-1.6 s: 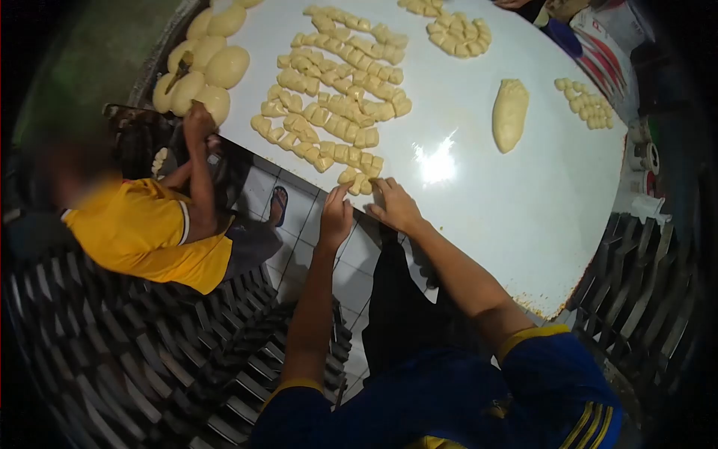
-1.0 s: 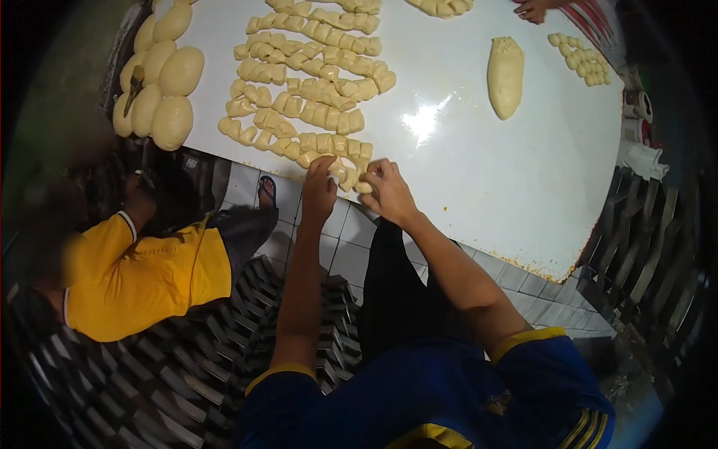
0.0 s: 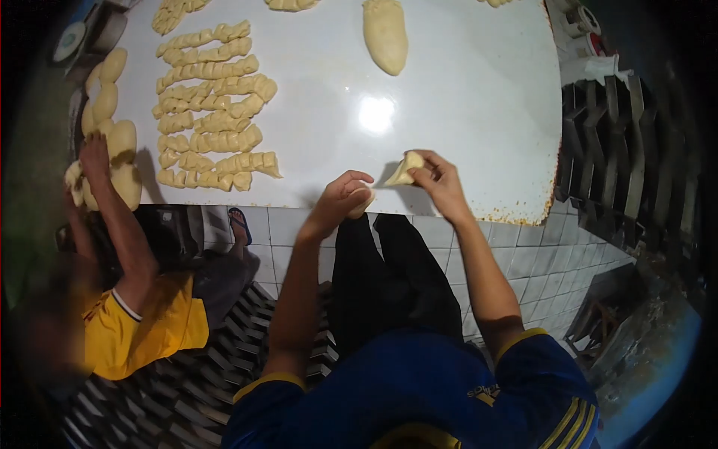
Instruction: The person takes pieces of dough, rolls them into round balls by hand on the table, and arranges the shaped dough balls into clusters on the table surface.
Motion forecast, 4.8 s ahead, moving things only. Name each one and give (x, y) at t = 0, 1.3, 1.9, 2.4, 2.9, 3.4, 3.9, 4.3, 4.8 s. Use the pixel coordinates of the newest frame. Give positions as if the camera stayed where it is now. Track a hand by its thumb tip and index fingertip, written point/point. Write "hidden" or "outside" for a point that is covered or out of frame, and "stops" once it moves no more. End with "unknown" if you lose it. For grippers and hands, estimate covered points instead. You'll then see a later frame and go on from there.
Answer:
small dough piece: (359, 205) hidden hidden hidden hidden hidden (378, 181) (385, 184) (393, 164)
small dough piece: (407, 167) hidden hidden hidden hidden hidden (469, 186) (469, 193) (469, 171)
left hand: (364, 190)/(368, 183) (400, 197)/(396, 189) (386, 172)/(382, 166) (409, 166)/(406, 161) (418, 177)/(414, 166) (405, 187)/(400, 180) (392, 177)/(389, 167) (399, 180)/(398, 172) (402, 161)/(403, 156)
right hand: (415, 167)/(411, 151) (431, 199)/(436, 194) (444, 167)/(451, 169) (427, 170)/(433, 169) (425, 173)/(431, 172) (441, 180)/(448, 181) (457, 180)/(462, 178) (455, 185)/(461, 185) (458, 167)/(464, 165)

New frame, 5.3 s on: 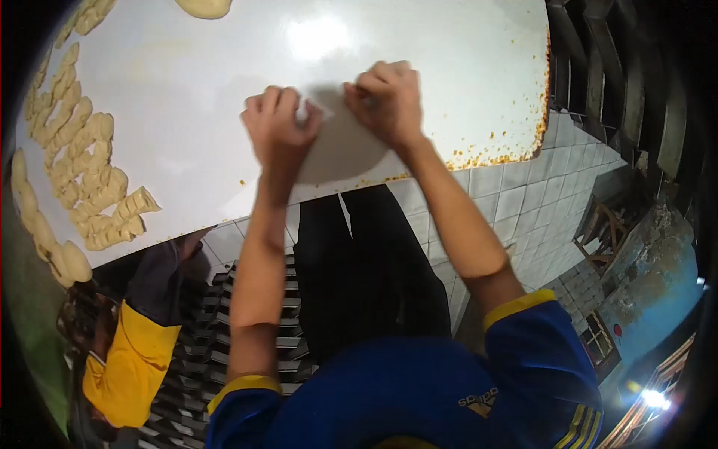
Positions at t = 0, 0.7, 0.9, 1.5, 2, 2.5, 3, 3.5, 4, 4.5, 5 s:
small dough piece: (272, 152) (273, 168) (275, 169) (282, 171) (264, 149) hidden hidden hidden hidden (259, 159) (281, 150)
small dough piece: (407, 120) (421, 133) (419, 138) (412, 153) (415, 119) hidden hidden hidden hidden (442, 129) (428, 131)
left hand: (303, 113)/(297, 107) (282, 154)/(277, 148) (308, 127)/(304, 127) (294, 155)/(289, 151) (276, 136)/(272, 131) (291, 120)/(288, 115) (315, 128)/(309, 122) (324, 153)/(317, 146) (306, 163)/(298, 157) (275, 145)/(266, 143) (289, 176)/(278, 137)
right hand: (356, 97)/(367, 99) (392, 123)/(404, 126) (352, 111)/(365, 117) (390, 136)/(403, 138) (392, 112)/(403, 114) (379, 101)/(391, 107) (367, 120)/(377, 122) (372, 141)/(385, 145) (395, 140)/(408, 145) (417, 120)/(427, 121) (436, 154)/(441, 115)

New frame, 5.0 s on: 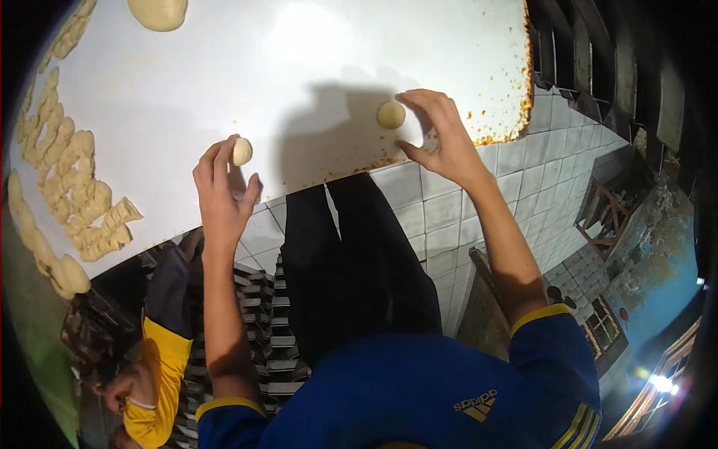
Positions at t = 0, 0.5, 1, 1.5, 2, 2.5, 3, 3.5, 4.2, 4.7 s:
small dough piece: (241, 150) (225, 128) (245, 122) (226, 144) (234, 144) (233, 141) (232, 146) (233, 145) (362, 146) (467, 137)
small dough piece: (390, 114) (399, 75) (360, 89) (311, 109) (313, 143) hidden hidden hidden (424, 120) (487, 140)
left hand: (253, 176)/(236, 138) (237, 137)/(229, 113) (216, 126)/(252, 96) (241, 150)/(223, 125) (250, 145)/(225, 124) (246, 147)/(226, 124) (241, 152)/(228, 126) (232, 163)/(229, 133) (369, 159)/(372, 129) (471, 149)/(472, 125)
right hand: (402, 139)/(402, 96) (405, 87)/(384, 58) (385, 80)/(333, 64) (304, 119)/(299, 96) (298, 125)/(307, 127) (327, 87)/(338, 93) (324, 114)/(337, 120) (360, 107)/(371, 111) (422, 134)/(418, 112) (483, 154)/(482, 132)

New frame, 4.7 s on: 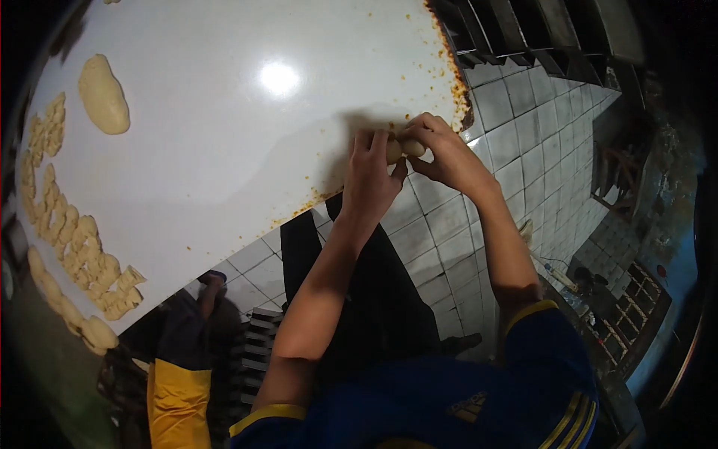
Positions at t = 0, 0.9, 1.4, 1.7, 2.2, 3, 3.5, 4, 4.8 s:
small dough piece: hidden hidden (128, 275) (128, 275) (128, 275) (128, 275) (128, 275) (162, 313) (158, 255)
small dough piece: hidden hidden (130, 274) (130, 274) (130, 274) (130, 274) (131, 275) (157, 287) (180, 243)
left hand: (400, 161)/(390, 136) (261, 241)/(247, 217) (191, 295)/(173, 286) (165, 318)/(152, 311) (102, 299)/(105, 260) (203, 286)/(196, 265) (135, 304)/(122, 289) (140, 298)/(129, 280) (164, 269)/(163, 248)
right hand: (415, 161)/(404, 139) (393, 175)/(389, 130) (137, 242)/(114, 204) (78, 195)/(66, 164) (135, 323)/(101, 287) (129, 299)/(104, 273) (139, 284)/(128, 273) (159, 309)/(154, 292) (175, 263)/(163, 243)

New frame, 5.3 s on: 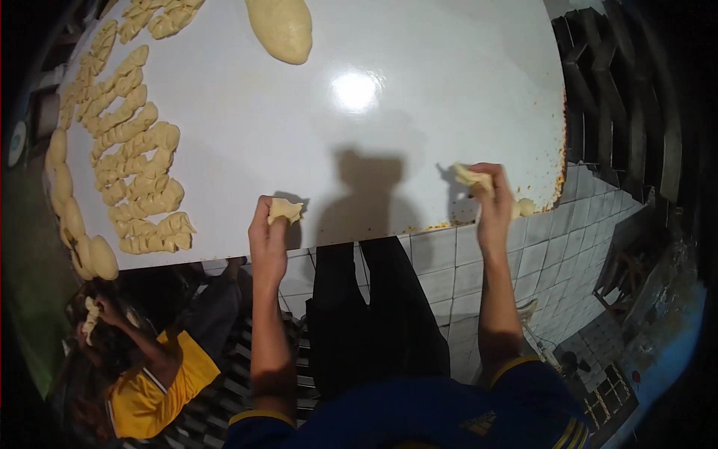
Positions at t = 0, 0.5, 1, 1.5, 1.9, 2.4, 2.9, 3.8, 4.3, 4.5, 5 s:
small dough piece: (285, 210) (303, 220) (319, 228) (305, 218) (309, 227) (299, 209) (313, 181) hidden hidden (314, 216) (315, 189)
small dough piece: (473, 177) (443, 198) (416, 217) (426, 204) (426, 216) (429, 187) hidden hidden hidden (431, 200) (427, 171)
left hand: (297, 212)/(296, 203) (344, 219)/(338, 205) (333, 221)/(323, 213) (320, 210)/(308, 203) (323, 219)/(314, 215) (310, 207)/(302, 197) (323, 180)/(313, 174) (335, 174)/(328, 171) (352, 187)/(347, 183) (323, 203)/(319, 200) (325, 185)/(322, 184)
right hand: (461, 189)/(457, 173) (382, 218)/(389, 211) (399, 215)/(405, 209) (406, 199)/(414, 195) (409, 202)/(416, 203) (412, 180)/(419, 180) (395, 161)/(404, 164) (389, 158)/(399, 161) (378, 174)/(388, 175) (409, 188)/(418, 192) (412, 167)/(420, 172)

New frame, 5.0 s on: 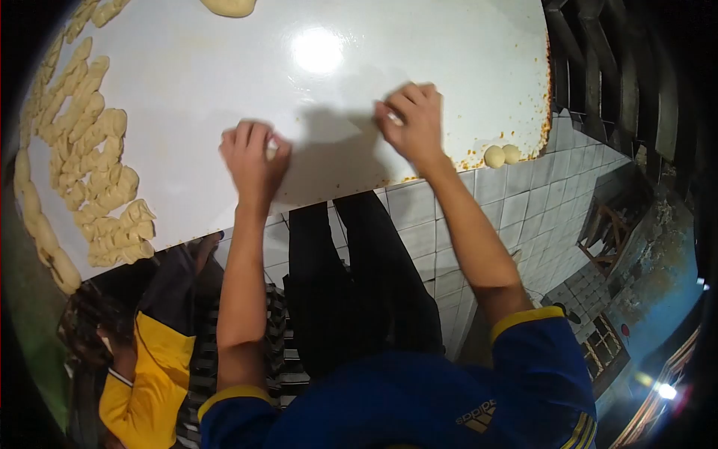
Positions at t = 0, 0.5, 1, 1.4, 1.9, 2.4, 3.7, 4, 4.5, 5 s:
small dough piece: (270, 150) hidden hidden hidden hidden (288, 187) (286, 185) (283, 182) (278, 176) (273, 170)
small dough piece: (396, 118) hidden hidden hidden hidden (413, 161) (418, 160) (422, 156) (429, 150) (435, 144)
left hand: (282, 145)/(277, 143) (307, 140)/(302, 135) (316, 154)/(310, 151) (313, 151)/(308, 149) (311, 168)/(306, 167) (298, 172)/(293, 167) (297, 171)/(295, 163) (329, 162)/(325, 158) (303, 171)/(301, 167) (288, 158)/(279, 155)
right hand: (379, 114)/(388, 119) (357, 121)/(367, 124) (362, 137)/(375, 143) (369, 133)/(379, 140) (372, 157)/(383, 159) (387, 148)/(398, 151) (395, 156)/(405, 157) (368, 155)/(380, 158) (390, 157)/(401, 157) (412, 136)/(423, 139)

